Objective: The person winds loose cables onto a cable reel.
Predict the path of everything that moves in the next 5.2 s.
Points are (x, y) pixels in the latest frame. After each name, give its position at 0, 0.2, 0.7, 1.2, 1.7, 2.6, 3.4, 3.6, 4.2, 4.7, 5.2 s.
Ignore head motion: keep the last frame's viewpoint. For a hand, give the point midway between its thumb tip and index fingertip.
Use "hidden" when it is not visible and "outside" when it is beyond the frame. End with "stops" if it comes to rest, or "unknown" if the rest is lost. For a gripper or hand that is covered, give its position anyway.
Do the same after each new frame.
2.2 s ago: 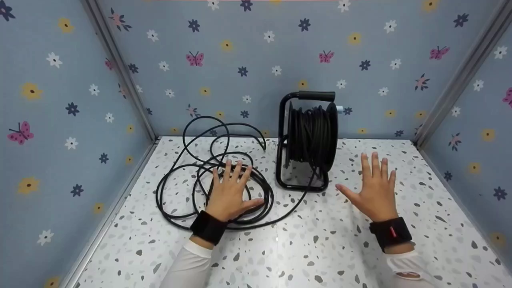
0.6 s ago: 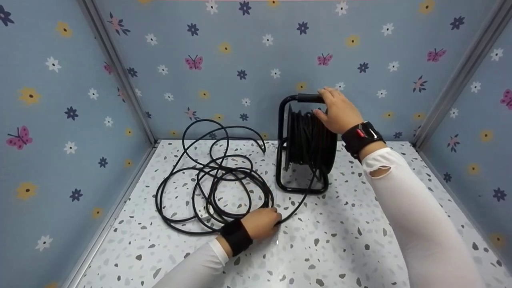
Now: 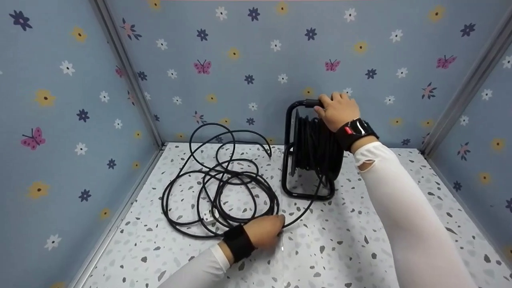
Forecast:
black cable reel: (315, 149) (317, 149) (327, 152) (350, 154) (357, 162) stops
left hand: (273, 228) (274, 227) (273, 220) (269, 212) (263, 209) (262, 213) (250, 204) (243, 202) (223, 197) (223, 196) (254, 197)
right hand: (312, 102) (317, 104) (334, 104) (360, 112) (367, 121) (388, 117) (389, 157) (395, 157) (406, 166) (398, 182) (374, 200)

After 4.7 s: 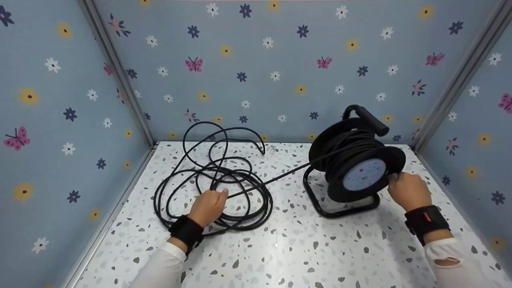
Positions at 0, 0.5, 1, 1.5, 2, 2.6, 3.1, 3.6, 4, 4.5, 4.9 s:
left hand: (217, 195) (247, 195) (267, 192) (281, 191) (293, 193) (266, 206) (211, 199) (184, 153) (192, 172) (185, 197) (186, 189)
right hand: (389, 178) (366, 195) (347, 200) (335, 198) (332, 197) (330, 196) (330, 197) (331, 197) (331, 198) (328, 197) (327, 189)

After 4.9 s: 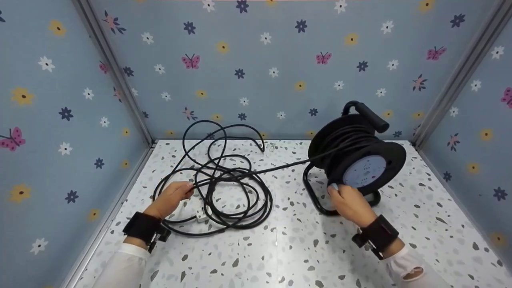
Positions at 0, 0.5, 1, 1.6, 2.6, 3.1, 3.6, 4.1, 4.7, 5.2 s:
left hand: (184, 188) (201, 189) (227, 188) (261, 181) (311, 169) (319, 159) (272, 142) (255, 176) (259, 179) (210, 119)
right hand: (327, 187) (333, 178) (349, 162) (386, 151) (384, 179) (376, 183) (372, 185) stops

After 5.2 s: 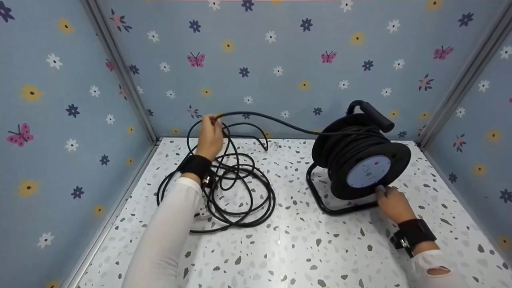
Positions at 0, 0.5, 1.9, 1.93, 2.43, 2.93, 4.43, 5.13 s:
left hand: (215, 117) (200, 139) (233, 224) (232, 224) (225, 215) unknown
right hand: (373, 186) (373, 186) (371, 189) (371, 189) (371, 189) (370, 189) (337, 195) (334, 185)

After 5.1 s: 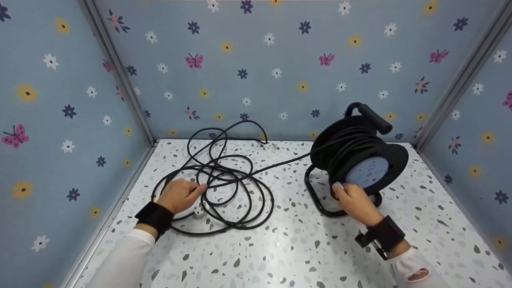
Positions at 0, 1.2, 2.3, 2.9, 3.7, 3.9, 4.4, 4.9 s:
left hand: (192, 189) (245, 189) (304, 173) (316, 165) (244, 148) (234, 134) (225, 125) (244, 149)
right hand: (332, 187) (377, 153) (387, 179) (375, 186) (372, 190) stops

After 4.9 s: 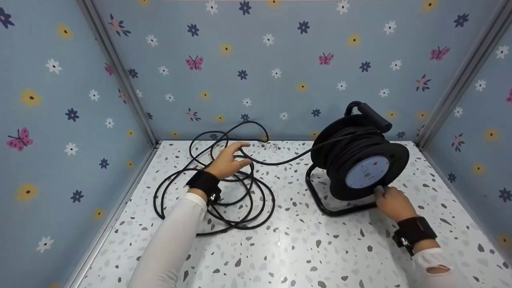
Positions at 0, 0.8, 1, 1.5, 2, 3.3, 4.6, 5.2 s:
left hand: (244, 149) (236, 187) (234, 195) (214, 140) (113, 98) (163, 201) (215, 204) (240, 191)
right hand: (372, 189) (369, 191) (368, 192) (368, 192) (368, 191) (347, 195) (332, 183) (357, 159)

